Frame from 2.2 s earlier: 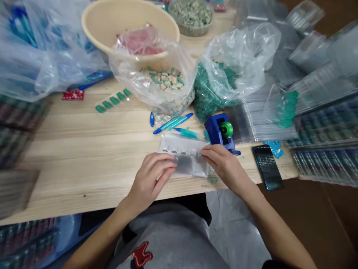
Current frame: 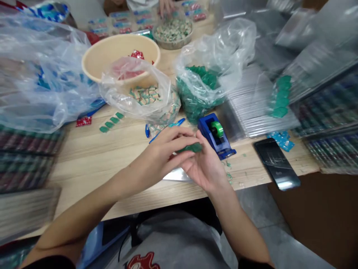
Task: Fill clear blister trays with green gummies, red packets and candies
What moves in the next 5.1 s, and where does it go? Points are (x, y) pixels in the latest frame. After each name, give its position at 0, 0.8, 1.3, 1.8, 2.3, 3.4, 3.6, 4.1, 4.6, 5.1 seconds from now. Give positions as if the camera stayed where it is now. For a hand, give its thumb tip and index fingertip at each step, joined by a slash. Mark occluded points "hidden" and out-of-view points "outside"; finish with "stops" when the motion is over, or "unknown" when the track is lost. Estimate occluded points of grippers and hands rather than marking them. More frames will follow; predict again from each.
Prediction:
green gummy: hidden (175, 177) (183, 157) stops
green gummy: hidden hidden hidden hidden (192, 177) (176, 156) (175, 156) stops
handful of green gummies: (192, 148) (192, 177) (222, 176) (208, 173) (195, 182) (199, 180) (196, 175) (183, 182) (182, 187) (184, 189)
left hand: (190, 152)/(200, 146) (171, 177)/(176, 175) (180, 159)/(184, 155) (184, 160)/(187, 155) (186, 176)/(198, 171) (176, 160)/(180, 152) (175, 167)/(183, 156) (174, 184)/(177, 175) (167, 188)/(170, 179) (168, 185)/(171, 179)
right hand: (192, 127)/(182, 131) (175, 178)/(178, 177) (209, 170)/(206, 169) (203, 174)/(197, 161) (193, 178)/(188, 192) (198, 177)/(192, 165) (193, 180)/(191, 159) (176, 182)/(173, 162) (168, 187)/(163, 179) (173, 184)/(163, 178)

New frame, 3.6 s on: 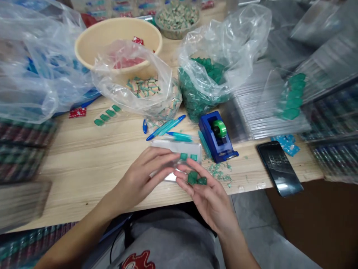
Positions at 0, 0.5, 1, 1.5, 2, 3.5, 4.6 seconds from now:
green gummy: hidden (176, 184) (170, 184) (168, 183) (165, 155) stops
green gummy: hidden hidden hidden hidden (225, 180) (155, 181) (149, 155)
handful of green gummies: (196, 179) (182, 185) (181, 190) (182, 192) hidden hidden hidden
left hand: (174, 168)/(183, 157) (172, 187)/(176, 177) (165, 189)/(168, 181) (165, 187)/(168, 180) (165, 159)/(166, 150) (151, 184)/(152, 183) (149, 160)/(149, 154)
right hand: (193, 185)/(192, 160) (174, 185)/(172, 162) (165, 189)/(161, 180) (170, 186)/(160, 179) (221, 177)/(226, 161) (207, 178)/(202, 182) (152, 162)/(149, 167)

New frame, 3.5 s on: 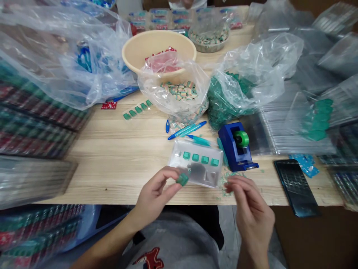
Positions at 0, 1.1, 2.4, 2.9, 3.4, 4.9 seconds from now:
green gummy: (183, 179) (176, 154) (181, 155) (181, 155) hidden (175, 151)
handful of green gummies: hidden hidden hidden hidden (238, 169) (195, 201)
left hand: (179, 181)/(179, 181) (174, 159)/(174, 153) (219, 130)/(223, 125) (240, 97)/(241, 98) (239, 163)/(244, 166) (189, 176)/(185, 184)
right hand: (229, 184)/(223, 187) (179, 162)/(175, 165) (227, 193)/(220, 188) (237, 198)/(233, 194) (248, 177)/(222, 172) (193, 186)/(188, 190)

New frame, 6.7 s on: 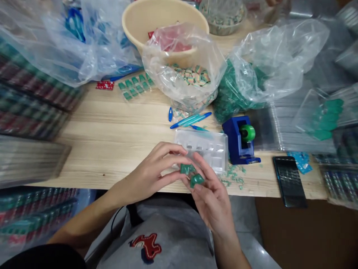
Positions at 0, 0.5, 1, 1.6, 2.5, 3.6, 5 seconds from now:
handful of green gummies: (193, 176) (192, 180) (216, 197) (278, 208) (252, 207) (251, 224) (248, 212)
green gummy: hidden hidden hidden hidden hidden (229, 203) (224, 199)
left hand: (184, 175)/(194, 166) (182, 182)/(193, 175) (201, 191)/(205, 199) (253, 177)/(252, 177) (234, 203)/(244, 202) (224, 202)/(237, 195) (227, 202)/(219, 194)
right hand: (193, 181)/(196, 156) (187, 182)/(190, 169) (209, 196)/(212, 195) (282, 207)/(275, 205) (235, 202)/(257, 204) (235, 206)/(236, 207) (232, 197)/(231, 194)

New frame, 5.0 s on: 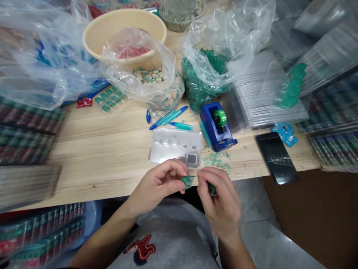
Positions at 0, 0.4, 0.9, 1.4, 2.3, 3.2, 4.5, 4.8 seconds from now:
handful of green gummies: (211, 188) (206, 186) (201, 191) (208, 182) (230, 182) (233, 173) hidden hidden
green gummy: (187, 181) (187, 178) (183, 178) (192, 169) (177, 180) (187, 177) (195, 145) (195, 145)
green gummy: hidden hidden hidden hidden hidden hidden (209, 171) (200, 169)
left hand: (186, 183)/(184, 178) (188, 183)/(189, 170) (183, 182)/(181, 174) (190, 180)/(187, 160) (179, 178)/(179, 178) (189, 179)/(187, 176) (202, 172)/(207, 169) (196, 171)/(194, 173)
right hand: (201, 179)/(192, 175) (195, 178)/(188, 178) (195, 177)/(188, 178) (201, 173)/(195, 174) (223, 172)/(215, 171) (224, 164)/(219, 164) (207, 179)/(220, 149) (232, 170)/(223, 164)

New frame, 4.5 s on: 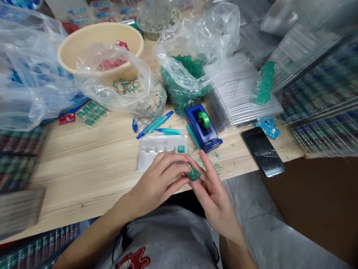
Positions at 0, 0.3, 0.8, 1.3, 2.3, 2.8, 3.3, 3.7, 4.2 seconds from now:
green gummy: (194, 174) (185, 173) (182, 178) (179, 153) (172, 148) stops
handful of green gummies: hidden hidden hidden hidden hidden (192, 54) (193, 66) (172, 142) (157, 159)
left hand: (188, 176)/(192, 172) (180, 176)/(179, 178) (177, 184)/(180, 182) (155, 173)/(161, 166) (200, 75)/(202, 72) (190, 66)/(193, 67) (194, 70)/(206, 68) (173, 144)/(181, 133) (154, 160)/(157, 154)
right hand: (193, 183)/(201, 151) (217, 169)/(207, 165) (183, 184)/(178, 171) (181, 160)/(174, 149) (180, 167)/(174, 153) (209, 167)/(202, 158) (201, 116)/(181, 120) (178, 131)/(170, 132) (161, 155)/(159, 146)

